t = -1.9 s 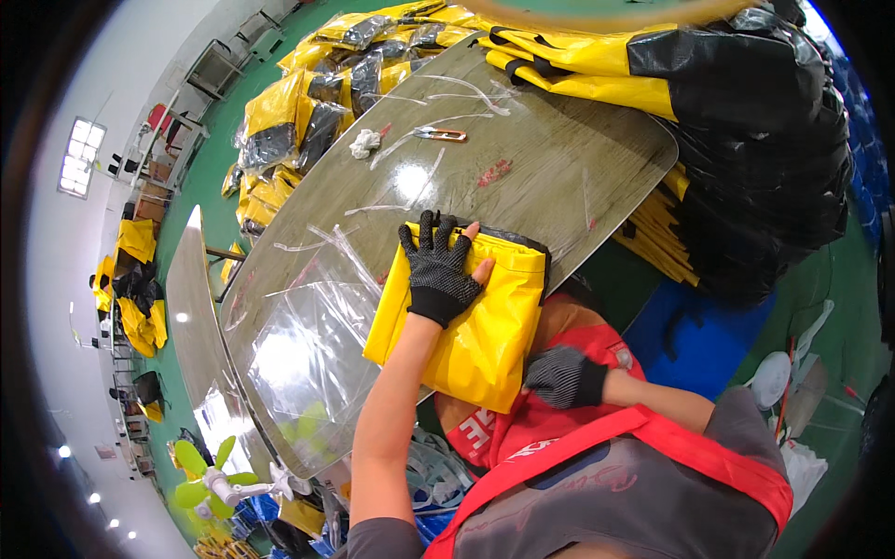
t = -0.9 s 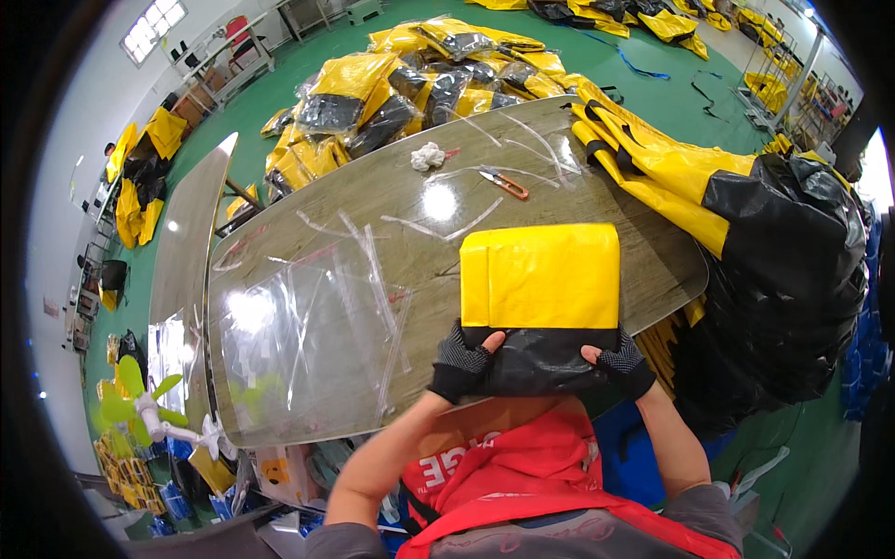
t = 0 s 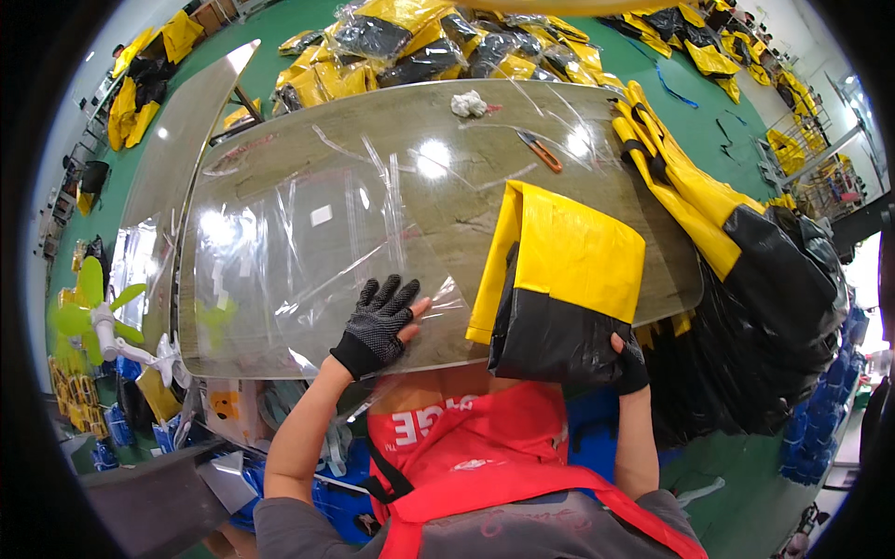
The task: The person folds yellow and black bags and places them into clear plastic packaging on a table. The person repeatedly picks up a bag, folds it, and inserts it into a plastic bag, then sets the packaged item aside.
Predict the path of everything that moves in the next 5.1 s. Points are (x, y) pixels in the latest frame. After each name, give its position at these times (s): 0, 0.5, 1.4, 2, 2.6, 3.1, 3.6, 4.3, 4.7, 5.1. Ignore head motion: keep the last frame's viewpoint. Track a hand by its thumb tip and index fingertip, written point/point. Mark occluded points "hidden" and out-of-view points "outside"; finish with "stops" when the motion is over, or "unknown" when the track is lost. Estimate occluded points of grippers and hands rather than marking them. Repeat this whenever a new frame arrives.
folded yellow and black bag: (562, 286) (551, 359) (538, 361) (435, 409) (423, 396) (424, 399) (459, 409) (452, 413) (466, 419) (464, 414)
clear plastic packaging bag: (329, 266) (322, 283) (321, 282) (357, 268) (412, 252) (419, 251) (442, 271) (458, 321) (473, 339) (477, 315)
left hand: (412, 328)/(419, 294) (436, 319)/(434, 280) (408, 321)/(414, 295) (391, 372)/(401, 342) (338, 360)/(323, 331) (350, 363)/(352, 344) (391, 404)/(394, 391) (366, 387)/(383, 366) (385, 446)/(396, 410) (391, 367)/(393, 338)
right hand: (613, 337)/(604, 309) (610, 397)/(605, 362) (603, 388)/(590, 361) (458, 307)/(465, 297) (493, 324)/(501, 312) (512, 341)/(515, 328) (525, 400)/(523, 396) (517, 477)/(510, 422) (520, 455)/(520, 431) (560, 355)/(548, 354)

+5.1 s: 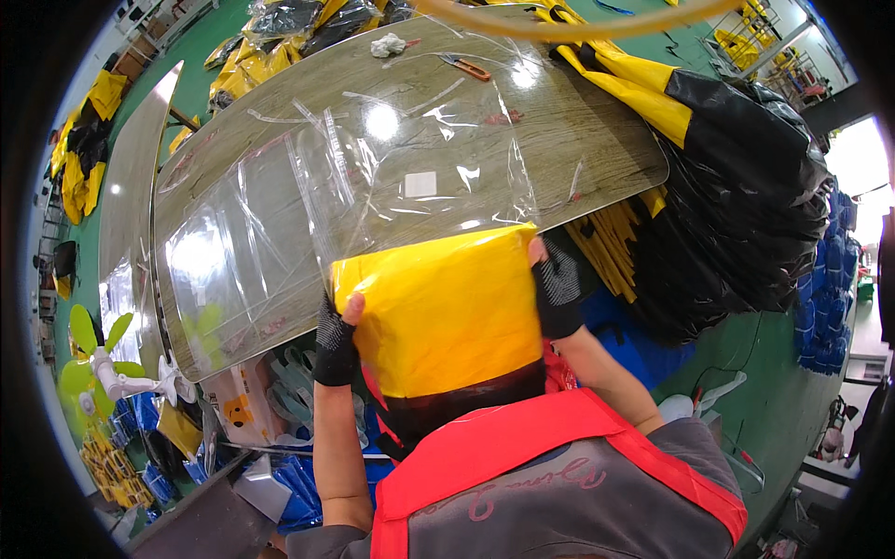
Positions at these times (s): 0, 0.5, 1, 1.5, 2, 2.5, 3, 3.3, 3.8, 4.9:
folded yellow and black bag: (447, 330) (432, 340) (453, 332) (438, 296) (436, 246) (430, 197) (491, 362) (483, 348) (427, 263) (416, 238)
clear plastic packaging bag: (427, 217) (416, 248) (440, 279) (421, 259) (427, 240) (424, 206) (479, 338) (483, 363) (416, 233) (410, 203)
left hand: (361, 297)/(360, 272) (340, 330)/(364, 314) (387, 328)/(386, 309) (410, 394)/(404, 364) (431, 328)/(351, 185) (260, 202)/(290, 163) (83, 341)/(131, 268) (156, 376)/(225, 358) (288, 151)/(304, 144) (318, 134)/(338, 135)
right hand: (530, 246)/(519, 251) (489, 288)/(493, 289) (512, 253)/(494, 258) (512, 330)/(521, 278) (490, 287)/(474, 177) (548, 135)/(522, 137) (666, 113)/(640, 80) (663, 183)/(638, 196) (395, 71)/(398, 53) (326, 131)/(329, 127)

